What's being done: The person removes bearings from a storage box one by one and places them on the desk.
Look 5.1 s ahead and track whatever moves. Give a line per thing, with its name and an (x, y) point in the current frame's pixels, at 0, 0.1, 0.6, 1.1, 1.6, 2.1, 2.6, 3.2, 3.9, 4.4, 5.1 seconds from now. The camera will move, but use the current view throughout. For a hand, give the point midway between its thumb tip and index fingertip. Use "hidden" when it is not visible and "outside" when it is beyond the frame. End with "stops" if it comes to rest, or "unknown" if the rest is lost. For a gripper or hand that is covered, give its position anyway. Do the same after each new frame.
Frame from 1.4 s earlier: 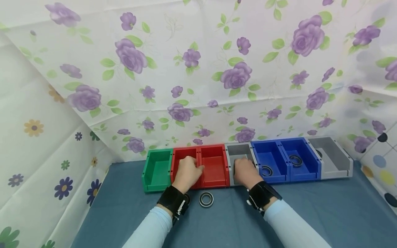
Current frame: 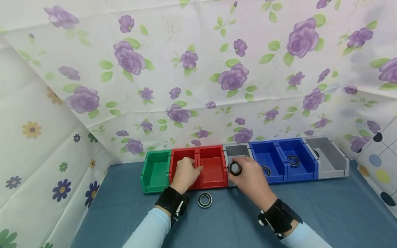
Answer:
black and silver ball bearing: (234, 168) (233, 172) (224, 193) (221, 200) stops
right hand: (227, 166) (225, 170) (216, 191) (216, 199) (216, 199) (221, 200) (229, 179) (250, 152) (256, 159) (256, 162) (259, 168)

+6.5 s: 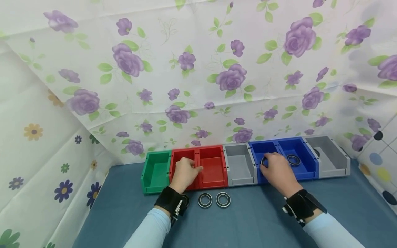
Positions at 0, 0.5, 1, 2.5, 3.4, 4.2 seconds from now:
black and silver ball bearing: (265, 162) (264, 159) (255, 165) (242, 197) stops
right hand: (257, 159) (256, 156) (246, 163) (234, 197) (232, 191) (255, 154)

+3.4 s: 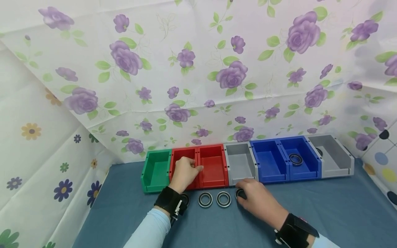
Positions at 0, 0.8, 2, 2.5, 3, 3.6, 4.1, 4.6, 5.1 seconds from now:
black and silver ball bearing: (296, 159) (296, 159) (296, 159) (292, 159) (292, 160) (294, 162) (295, 159) (299, 152) (290, 152)
right hand: (233, 191) (256, 153) (287, 154) (286, 157) (287, 159) (287, 162) (288, 158) (290, 150) (281, 151)

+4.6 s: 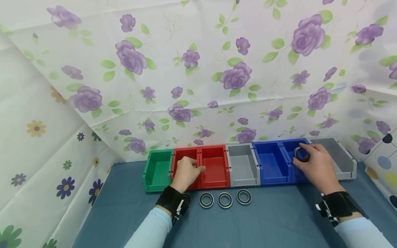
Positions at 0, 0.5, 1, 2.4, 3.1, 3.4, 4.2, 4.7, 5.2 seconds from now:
black and silver ball bearing: (301, 154) (292, 154) (279, 167) (265, 195) stops
right hand: (292, 152) (283, 153) (270, 167) (256, 195) (256, 194) (256, 193) (301, 145) (319, 150) (318, 154)

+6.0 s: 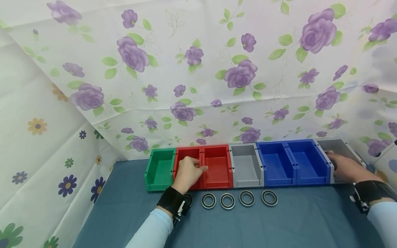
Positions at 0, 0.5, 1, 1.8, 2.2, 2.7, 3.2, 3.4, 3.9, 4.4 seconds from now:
black and silver ball bearing: hidden hidden hidden (337, 165) (340, 157) (334, 149) (321, 158) (317, 163) (302, 180) (294, 196)
right hand: (321, 162) (322, 161) (323, 161) (326, 164) (330, 156) (325, 148) (310, 157) (306, 163) (293, 179) (284, 194)

